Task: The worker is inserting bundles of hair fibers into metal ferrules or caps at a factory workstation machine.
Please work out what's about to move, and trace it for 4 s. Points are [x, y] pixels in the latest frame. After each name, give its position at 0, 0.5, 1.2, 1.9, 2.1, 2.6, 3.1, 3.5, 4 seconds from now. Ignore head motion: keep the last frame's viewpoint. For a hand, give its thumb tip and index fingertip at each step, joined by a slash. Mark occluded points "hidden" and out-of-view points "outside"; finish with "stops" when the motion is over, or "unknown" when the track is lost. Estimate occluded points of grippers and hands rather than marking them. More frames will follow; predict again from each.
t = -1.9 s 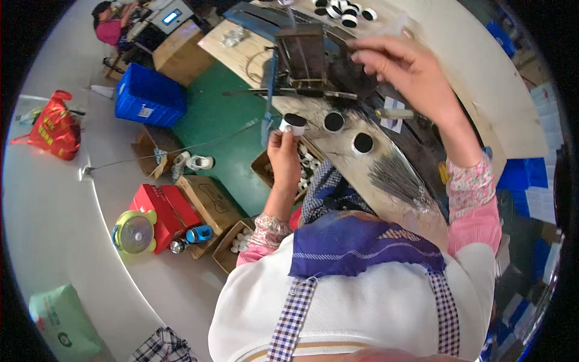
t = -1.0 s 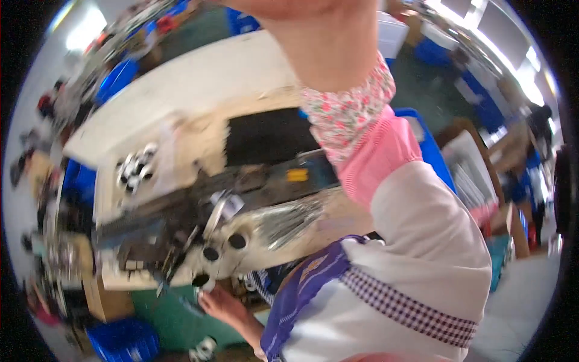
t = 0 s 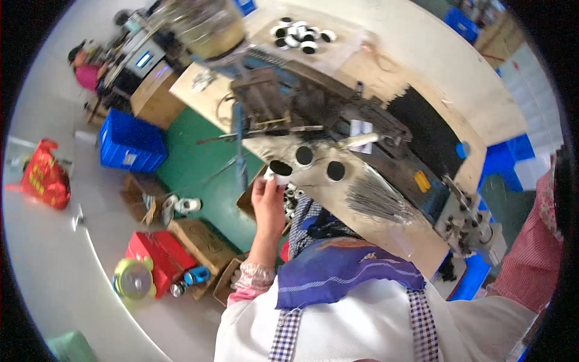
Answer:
white-wrapped black fiber bundle: [279, 172] [266, 150] [258, 184] [266, 179] [264, 176] [271, 147] [270, 146] [272, 140] [273, 126]
metal plunger rod with plastic-wrapped weight: [224, 50] [224, 50] [224, 50] [224, 50] [224, 50] [224, 50] [231, 56] [216, 29] [205, 22]
left hand: [271, 178]/[270, 179] [257, 155]/[260, 157] [250, 190]/[253, 188] [256, 183]/[257, 184] [254, 181]/[256, 182] [260, 152]/[264, 152] [260, 150]/[263, 151] [262, 144]/[265, 145] [267, 127]/[270, 132]

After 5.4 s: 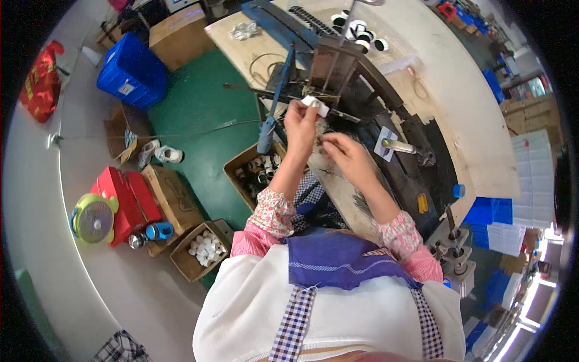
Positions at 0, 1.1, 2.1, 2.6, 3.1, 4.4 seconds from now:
white-wrapped black fiber bundle: [331, 141] [331, 141] [329, 141] [307, 151] [285, 158] hidden
left hand: [316, 103]/[312, 106] [289, 174]/[284, 157] [308, 147]/[309, 139] [298, 152]/[305, 140] [277, 160]/[285, 152] [320, 119]/[328, 108]
right hand: [328, 144]/[323, 138] [337, 161]/[335, 152] [328, 152]/[335, 129] [326, 134]/[328, 116] [327, 109]/[325, 97] [317, 132]/[320, 110]

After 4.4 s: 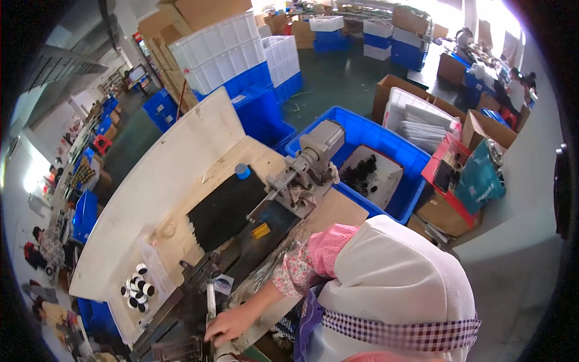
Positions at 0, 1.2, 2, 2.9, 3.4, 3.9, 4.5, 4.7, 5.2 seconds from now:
white-wrapped black fiber bundle: hidden outside outside outside [211, 359] outside outside outside [229, 361]
left hand: [214, 354]/[205, 342] [220, 354]/[208, 358] [229, 361]/outside outside outside outside outside outside outside
right hand: [227, 345]/[209, 343] outside outside [211, 339]/[203, 338] [139, 352]/[138, 350] [131, 356]/[139, 359] [151, 354]/[150, 351] [209, 343]/[202, 343] [213, 332]/[203, 334]

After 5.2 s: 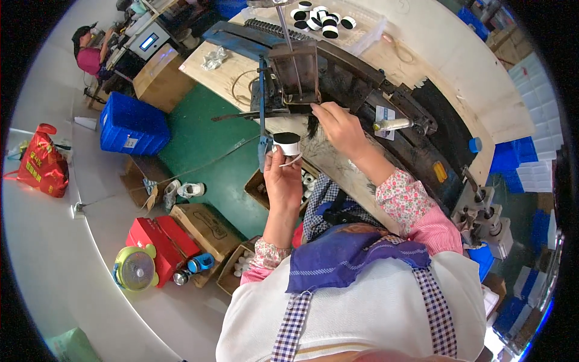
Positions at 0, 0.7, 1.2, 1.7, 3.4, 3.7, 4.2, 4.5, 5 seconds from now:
white-wrapped black fiber bundle: [287, 143] [273, 134] [270, 148] [276, 157] [293, 150] [295, 150] [299, 151] [301, 150] [294, 151]
left hand: [274, 149]/[277, 151] [259, 139]/[269, 128] [250, 150]/[267, 141] [260, 163]/[268, 155] [278, 153]/[285, 149] [276, 153]/[287, 146] [280, 153]/[291, 147] [284, 152]/[293, 147] [278, 153]/[286, 149]
right hand: [320, 117]/[316, 106] [305, 122]/[309, 118] [301, 124]/[303, 107] [315, 129]/[314, 112] [324, 98]/[324, 103] [324, 95]/[323, 104] [318, 92]/[322, 103] [316, 98]/[323, 100] [326, 92]/[322, 96]

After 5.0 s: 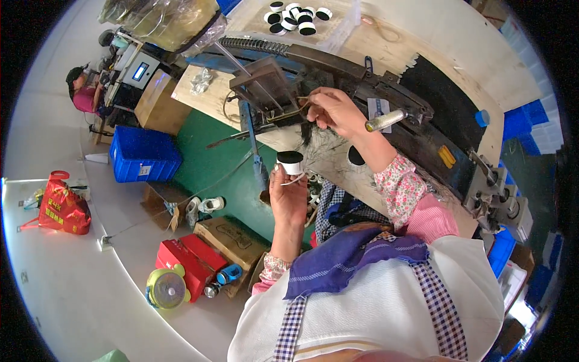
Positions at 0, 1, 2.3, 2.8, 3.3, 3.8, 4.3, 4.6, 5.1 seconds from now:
white-wrapped black fiber bundle: [290, 162] [285, 131] [287, 109] [282, 114] [282, 112] [280, 114] [275, 122] [277, 113] [280, 200]
metal plunger rod with plastic-wrapped weight: [208, 34] [208, 34] [188, 16] [188, 22] stops
left hand: [274, 168]/[283, 161] [275, 143]/[278, 144] [282, 107]/[287, 111] [278, 119]/[279, 125] [279, 121]/[287, 116] [287, 118]/[289, 115] [277, 127]/[276, 126] [269, 130]/[266, 129] [276, 209]/[267, 205]
right hand: [309, 96]/[307, 101] [277, 55]/[272, 46] [189, 19]/[195, 32] [353, 75]/[324, 82] [301, 121]/[307, 116] [297, 124]/[298, 119] [297, 118]/[297, 115] [295, 118]/[292, 112] [320, 140]/[316, 131]

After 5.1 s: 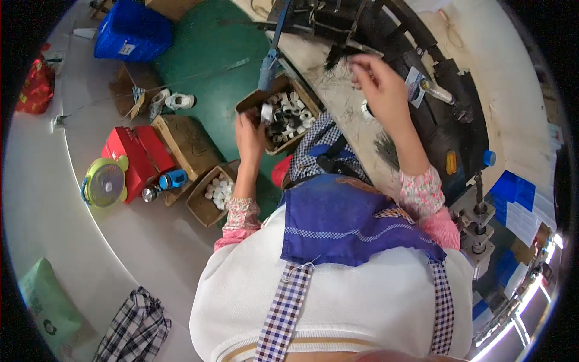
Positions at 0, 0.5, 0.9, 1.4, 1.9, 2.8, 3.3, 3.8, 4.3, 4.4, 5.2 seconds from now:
white-wrapped black fiber bundle: [367, 109] [364, 112] [364, 94] [335, 78] [349, 72] [338, 68] [308, 26] [322, 19] [332, 10] [331, 13] [318, 22]
left hand: [258, 121]/[251, 113] [343, 23]/outside [335, 35]/[308, 7] [321, 88]/[329, 72] [337, 84]/[337, 61] [326, 70]/[334, 69] [293, 30]/[297, 34] [315, 21]/[315, 25] [328, 9]/[331, 14] [328, 10]/[331, 15] [320, 23]/[314, 23]
right hand: [355, 70]/[353, 61] [365, 120]/[366, 94] [359, 106]/[369, 79] [349, 96]/[351, 65] [354, 82]/[360, 58] [354, 90]/[354, 56] outside unknown

